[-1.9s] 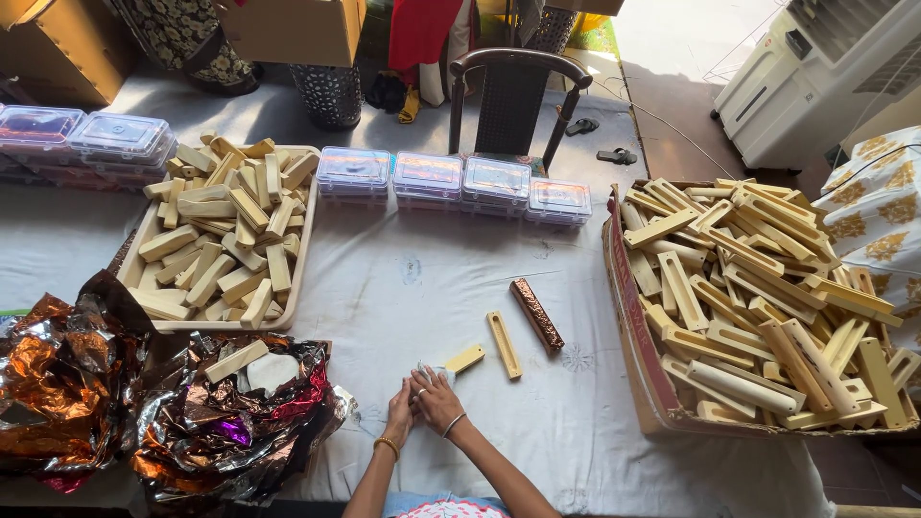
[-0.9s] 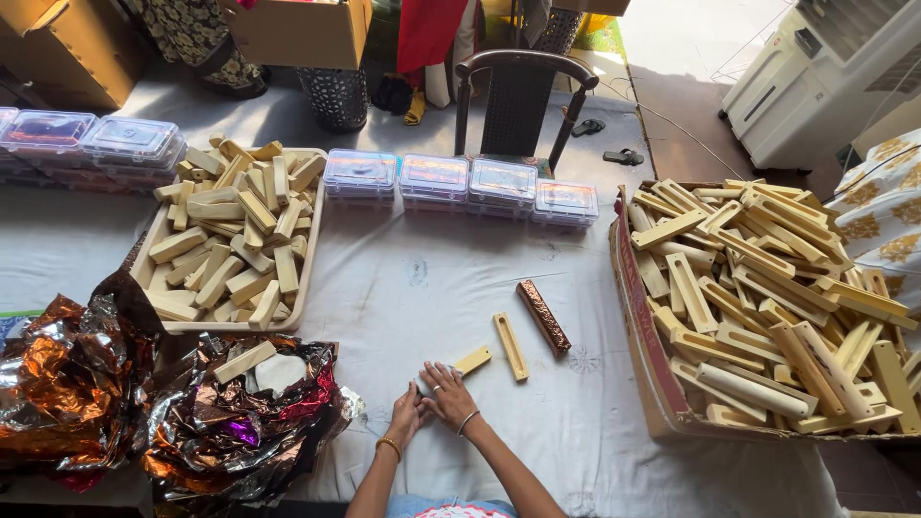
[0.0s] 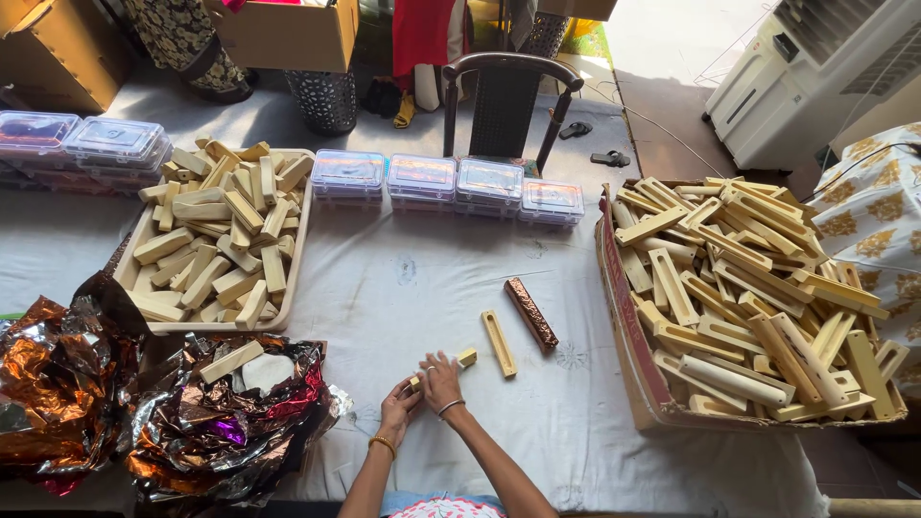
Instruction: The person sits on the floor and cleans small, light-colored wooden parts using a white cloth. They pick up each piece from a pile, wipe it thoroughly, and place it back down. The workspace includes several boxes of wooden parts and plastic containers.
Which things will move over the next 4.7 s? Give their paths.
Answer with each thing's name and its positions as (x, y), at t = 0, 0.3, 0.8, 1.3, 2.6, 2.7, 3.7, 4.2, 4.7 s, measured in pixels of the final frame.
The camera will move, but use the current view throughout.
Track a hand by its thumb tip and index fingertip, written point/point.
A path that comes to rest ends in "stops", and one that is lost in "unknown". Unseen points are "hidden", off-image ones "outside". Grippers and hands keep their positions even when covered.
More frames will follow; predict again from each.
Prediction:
small white-grey cloth: (437, 367) (423, 382) (453, 366) (415, 383) (420, 379) (444, 374) (431, 380) (448, 380) (434, 379)
right hand: (421, 371)/(425, 359) (416, 388)/(408, 370) (442, 365)/(445, 346) (408, 399)/(397, 381) (414, 384)/(416, 376) (436, 375)/(441, 366) (416, 389)/(422, 375) (434, 394)/(442, 366) (434, 389)/(427, 377)

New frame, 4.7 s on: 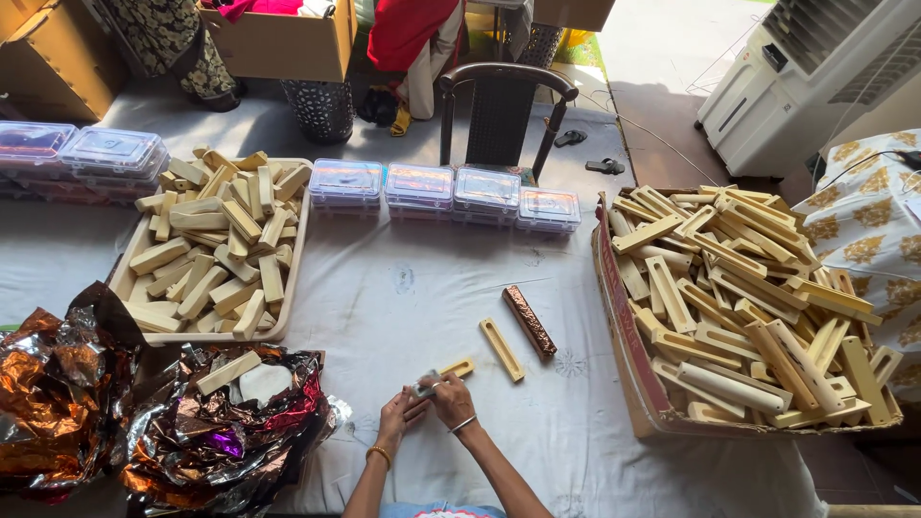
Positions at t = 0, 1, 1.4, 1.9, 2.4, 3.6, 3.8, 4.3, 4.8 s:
small white-grey cloth: (429, 383) (422, 389) (465, 367) (430, 379) (412, 391) (453, 369) (428, 382) (451, 362) (453, 371)
left hand: (405, 385)/(418, 389) (392, 386)/(411, 390) (407, 388)/(421, 394) (390, 386)/(415, 391) (387, 385)/(408, 390) (422, 408)/(417, 384) (419, 406)/(412, 378) (421, 401)/(417, 382) (443, 397)/(437, 398)
right hand: (428, 393)/(421, 380) (402, 416)/(398, 384) (431, 380)/(455, 346) (412, 400)/(412, 373) (396, 420)/(400, 384) (446, 383)/(429, 365) (432, 401)/(412, 376) (449, 376)/(428, 357) (449, 379)/(438, 365)

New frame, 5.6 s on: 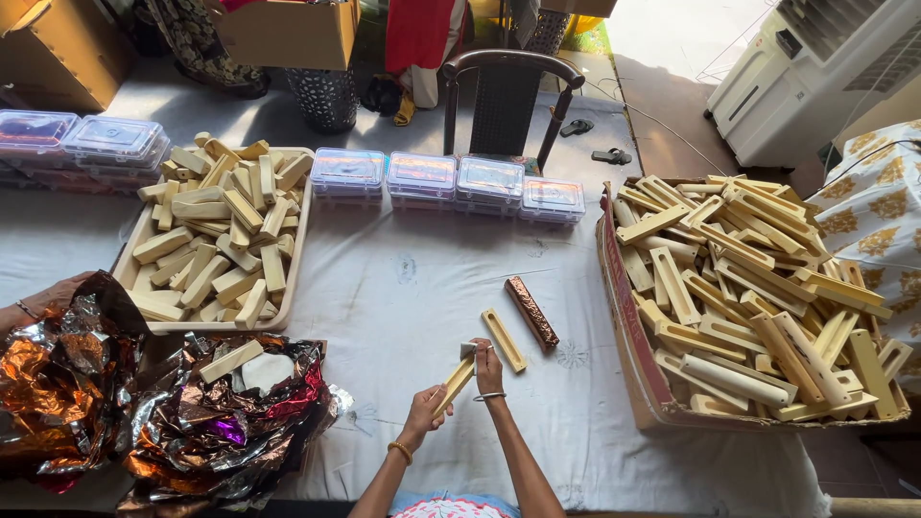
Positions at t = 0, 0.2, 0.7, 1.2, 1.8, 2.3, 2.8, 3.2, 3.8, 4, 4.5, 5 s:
slotted light wooden piece: (453, 386) (451, 381) (450, 369) (443, 372) (461, 373) (463, 370) (461, 372) (458, 395) (459, 391) (461, 373) stops
small white-grey cloth: (471, 353) (466, 355) (450, 377) (440, 373) (453, 382) (456, 378) (453, 380) (483, 377) (476, 376) (453, 385) (455, 385) (449, 392)
left hand: (444, 382)/(454, 397) (444, 386)/(449, 386) (441, 373)/(444, 407) (434, 373)/(446, 413) (444, 381)/(448, 411) (448, 379)/(451, 410) (447, 381)/(450, 410) (444, 397)/(447, 422) (437, 399)/(438, 421) (444, 395)/(450, 415) stops
right hand: (481, 341)/(470, 342) (483, 342)/(471, 344) (469, 347)/(440, 355) (450, 349)/(428, 355) (461, 347)/(455, 356) (462, 344)/(459, 356) (455, 348)/(456, 361) (488, 346)/(488, 355) (480, 347)/(480, 356) (451, 353)/(454, 365) (450, 356)/(453, 365) (441, 361)/(444, 370)

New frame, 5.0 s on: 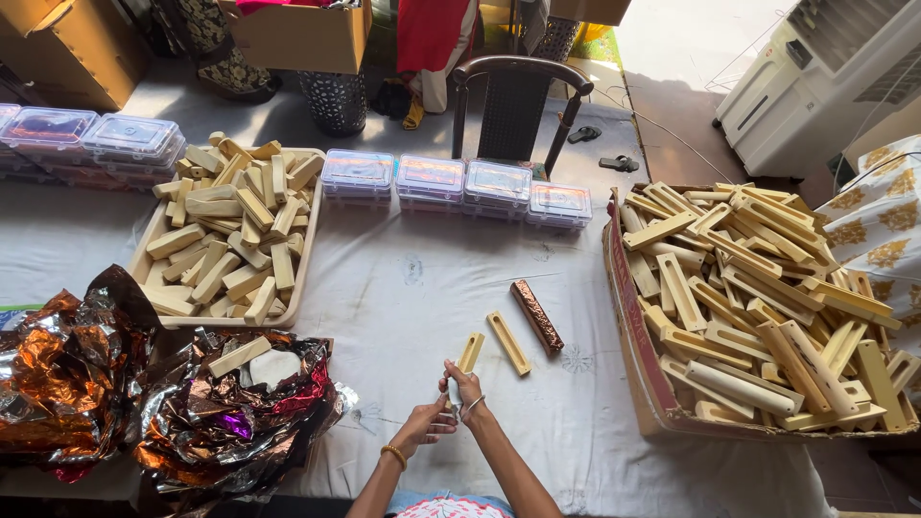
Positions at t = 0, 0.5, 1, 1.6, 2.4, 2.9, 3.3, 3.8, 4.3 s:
slotted light wooden piece: (465, 367) (461, 377) (457, 372) (469, 374) (444, 383) (444, 399) (449, 394) (447, 379) (447, 392)
small white-grey cloth: (453, 391) (448, 405) (449, 406) (455, 403) (471, 423) (472, 402) (473, 388) (478, 367) (474, 402)
left hand: (444, 393)/(452, 414) (442, 404)/(444, 416) (442, 399)/(451, 412) (451, 404)/(452, 417) (432, 403)/(421, 350) (434, 391)/(425, 414) (443, 387)/(438, 417) (433, 378)/(436, 410) (446, 391)/(422, 397)
right hand: (446, 360)/(449, 369) (442, 364)/(446, 370) (433, 373)/(443, 373) (453, 358)/(463, 364) (430, 392)/(440, 402) (465, 354)/(456, 367) (476, 352)/(466, 367) (492, 345)/(485, 331) (471, 356)/(458, 366)

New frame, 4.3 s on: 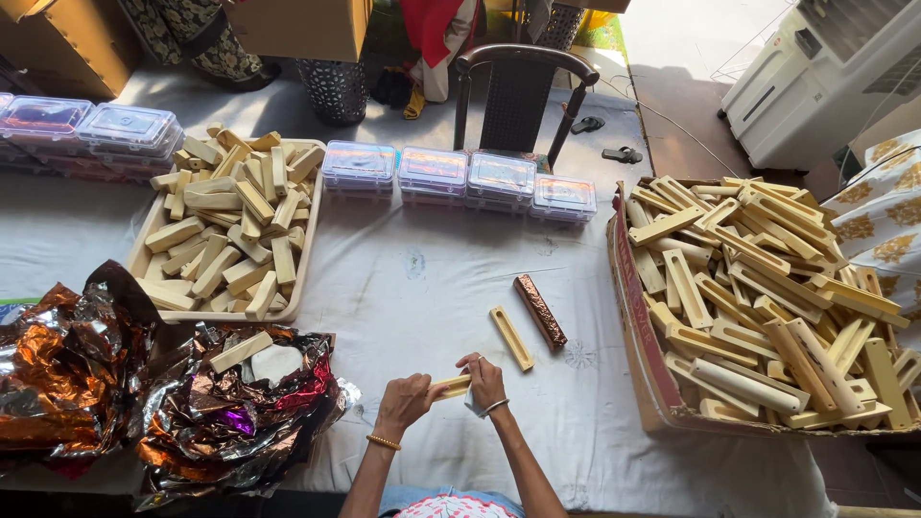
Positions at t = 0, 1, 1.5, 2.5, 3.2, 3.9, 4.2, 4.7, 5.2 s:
slotted light wooden piece: (448, 388) (453, 374) stops
small white-grey cloth: (475, 399) (447, 366) (473, 358) (445, 359) (465, 354) (464, 357) (435, 367) (433, 367) (466, 349)
left hand: (446, 388)/(423, 393) (422, 374)/(428, 367) stops
right hand: (472, 353)/(459, 362) (444, 378)/(446, 358) (477, 372)/(473, 362) (435, 373)/(445, 368) (452, 366)/(465, 362) (445, 371)/(463, 363) (426, 386)/(436, 376) (416, 396)/(433, 373) (476, 362)/(482, 354)

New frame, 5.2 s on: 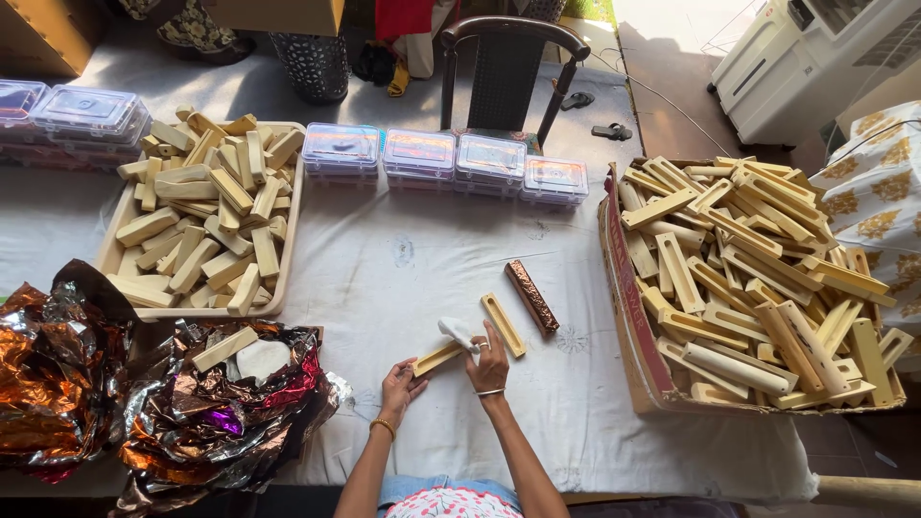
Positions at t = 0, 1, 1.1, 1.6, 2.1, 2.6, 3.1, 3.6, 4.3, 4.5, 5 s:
slotted light wooden piece: (442, 354) (439, 358) (442, 352) (442, 349) (442, 347) (439, 351) (445, 349) (432, 357) (462, 357) (458, 347) (462, 362)
small white-grey cloth: (458, 335) (449, 345) (430, 351) (439, 342) (418, 355) (459, 338) (427, 353) (462, 335) (491, 333) (459, 344) (463, 351)
left hand: (410, 361)/(417, 358) (407, 360)/(419, 356) (405, 357)/(416, 353) (410, 359)/(420, 354) (409, 357)/(416, 352) (429, 373)/(422, 353) (423, 370)/(413, 357) (427, 368)/(425, 359) (434, 364)/(446, 373) (439, 364)/(453, 377) (450, 377)/(447, 404)
right hand: (468, 348)/(474, 340) (442, 359)/(439, 332) (423, 371)/(419, 342) (436, 361)/(429, 334) (417, 376)/(406, 353) (455, 342)/(452, 328) (422, 368)/(416, 347) (457, 343)/(463, 319) (500, 328)/(493, 326) (487, 333)/(473, 326) (460, 339)/(452, 343)

